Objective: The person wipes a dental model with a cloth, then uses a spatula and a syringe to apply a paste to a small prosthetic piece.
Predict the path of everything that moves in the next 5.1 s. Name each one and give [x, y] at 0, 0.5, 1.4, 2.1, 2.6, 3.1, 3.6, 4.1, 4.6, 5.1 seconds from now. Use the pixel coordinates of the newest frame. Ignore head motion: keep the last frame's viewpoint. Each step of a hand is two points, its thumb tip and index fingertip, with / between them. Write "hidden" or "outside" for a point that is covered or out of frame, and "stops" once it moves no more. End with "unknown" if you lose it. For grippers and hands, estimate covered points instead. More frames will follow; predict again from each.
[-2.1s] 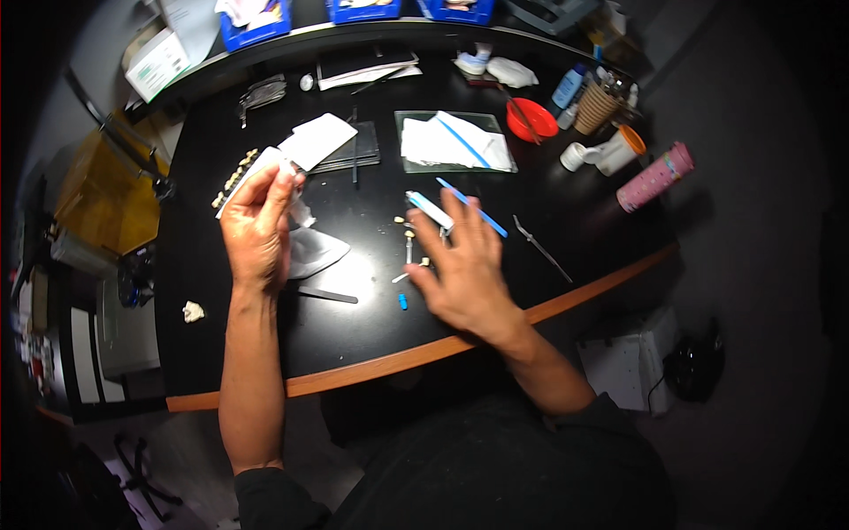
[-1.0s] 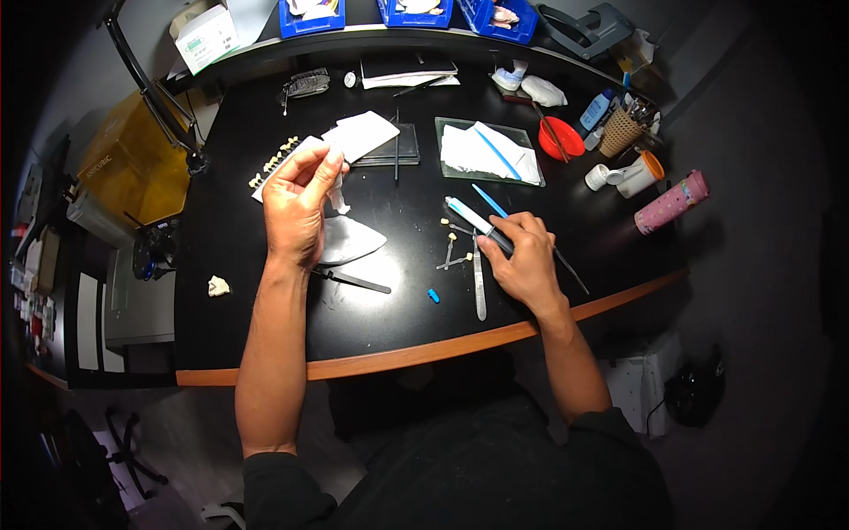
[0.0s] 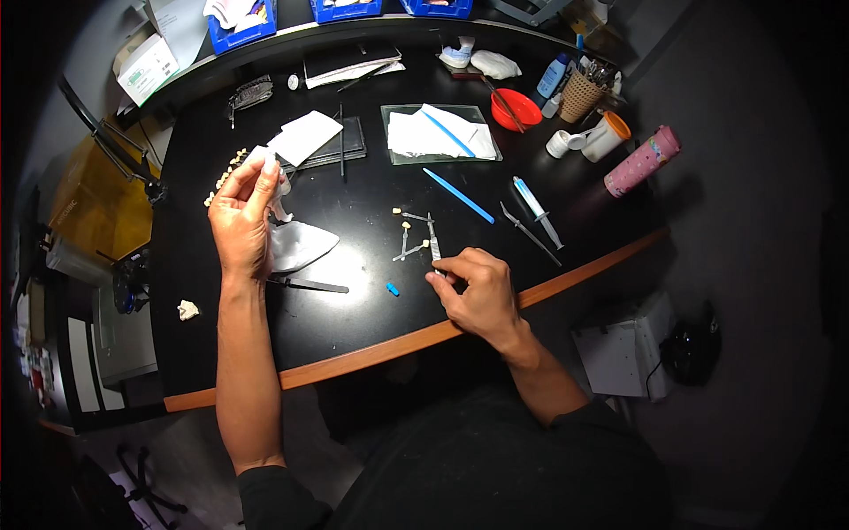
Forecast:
small white dental piece wrapped in tissue: [269, 159] [277, 161] [275, 162] [265, 158] [246, 146] [238, 152] [231, 152] [239, 148] stops
flat-handled metal knife: [435, 252] [511, 230] [523, 223] stops
bunch of loose tooth shade tabs: [409, 236] [409, 236] [402, 250] [384, 269] [354, 278] stops
flat black case: [334, 144] [334, 144] [334, 144] [334, 144] [334, 144] [336, 150] [336, 157] [352, 185] [364, 215] [392, 237]
folded white tissue: [305, 138] [305, 138] [305, 138] [305, 138] [305, 138] [309, 137] [311, 141] [331, 166] [343, 203] [374, 217]
dark fine-tipped paintbrush: [342, 143] [342, 143] [342, 143] [342, 143] [342, 143] [349, 143] [353, 151] [378, 177] [397, 210] [429, 231]
thin black stick tool: hidden hidden hidden hidden hidden hidden hidden hidden [344, 253] [367, 278]
left hand: [271, 165]/[271, 155] [276, 166]/[275, 156] [275, 167]/[271, 158] [268, 158]/[264, 145] [248, 154]/[246, 142] [237, 160]/[235, 148] [233, 161]/[232, 148] [241, 157]/[238, 141] stops
right hand: [434, 274]/[439, 264] [517, 244]/[518, 236] [414, 254]/[402, 233] [407, 269]/[403, 261] [385, 170]/[376, 166] [370, 168]/[363, 126] [377, 166]/[368, 130] [403, 195]/[392, 153] [423, 228]/[403, 184] [454, 250]/[438, 203]

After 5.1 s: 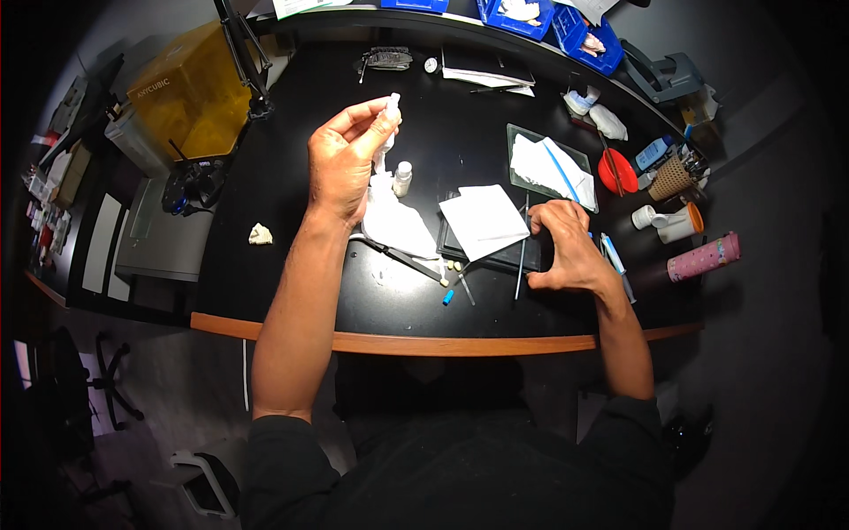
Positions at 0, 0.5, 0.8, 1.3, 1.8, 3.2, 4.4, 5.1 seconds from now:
small white dental piece wrapped in tissue: [393, 106] [394, 106] [391, 109] [381, 109] [398, 119] [451, 150] [443, 144] [461, 152]
flat black case: [492, 245] [526, 263] [521, 279] stops
folded white tissue: [484, 221] [524, 244] [518, 262] [504, 264] [508, 265] [508, 265] [561, 237] [576, 218]
dark fine-tipped paintbrush: [523, 252] [556, 274] [553, 292] [541, 291] [539, 291] [579, 254] [613, 194] [638, 172]
thin black stick tool: [460, 274] [504, 288] [501, 312] [488, 317] [515, 285] stops
left hand: [394, 113]/[392, 102] [395, 115]/[393, 104] [390, 117]/[389, 104] [379, 120]/[378, 106] [393, 127]/[395, 114] [460, 163]/[440, 160] [450, 160]/[429, 174] [453, 174]/[469, 190]
right hand: [537, 277]/[540, 230] [563, 299]/[576, 259] [562, 315]/[573, 274] [562, 316]/[561, 275] [558, 277]/[566, 285] [584, 279]/[580, 284] [596, 207]/[595, 206] [605, 191]/[606, 185]

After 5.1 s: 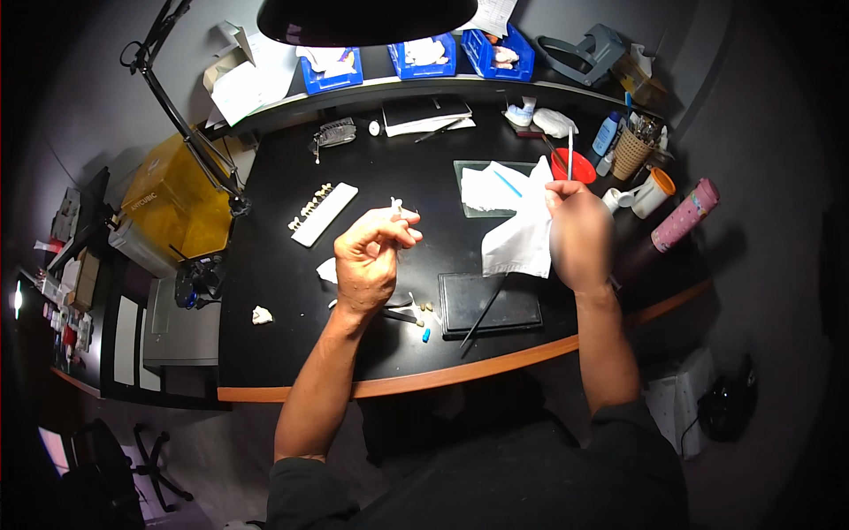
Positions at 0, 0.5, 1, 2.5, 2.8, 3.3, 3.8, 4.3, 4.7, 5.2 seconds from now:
small white dental piece wrapped in tissue: [397, 208] [366, 206] [389, 220] [385, 216] [389, 221] [422, 246] [430, 261] [433, 261] [413, 234] [391, 225]
flat black case: [490, 303] [490, 303] [490, 303] [490, 303] [490, 303] [492, 301] [499, 300] [504, 301] stops
folded white tissue: [521, 231] [452, 209] [446, 218] [566, 282] [562, 283] [558, 289] [560, 291] stops
dark fine-tipped paintbrush: [570, 164] [501, 153] [510, 160] [614, 251] [610, 248] [580, 272] [576, 280] [571, 281] [529, 247] [432, 262]
left hand: [397, 229]/[411, 239] [388, 233]/[407, 223] [428, 246]/[428, 254] [433, 253]/[427, 246] [427, 265]/[425, 254] [422, 297]/[443, 283] [427, 333]/[450, 265] [426, 332]/[453, 271] [452, 271]/[451, 262] [442, 260]/[433, 260]
right hand: [545, 196]/[544, 189] [483, 210]/[483, 200] [481, 223]/[492, 216] [581, 281]/[597, 277] [582, 281]/[594, 273] [559, 304]/[565, 301] [553, 308]/[560, 306] [550, 299]/[552, 296] [530, 296]/[522, 294] [467, 292]/[475, 289]

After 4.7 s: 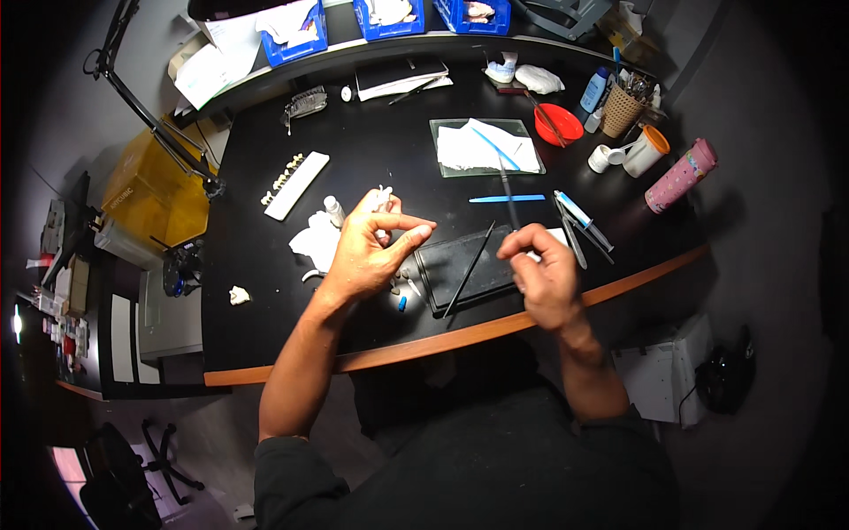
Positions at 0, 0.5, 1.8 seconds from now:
small white dental piece wrapped in tissue: [383, 197] [358, 189] [285, 175]
dark fine-tipped paintbrush: [511, 205] [404, 225] [338, 189]
thin black stick tool: [470, 269] hidden [479, 243]
left hand: [427, 235]/[426, 225] [415, 223]/[406, 223] [343, 182]/[339, 187]
right hand: [513, 258]/[504, 256] [443, 255]/[452, 253] [508, 295]/[496, 250]

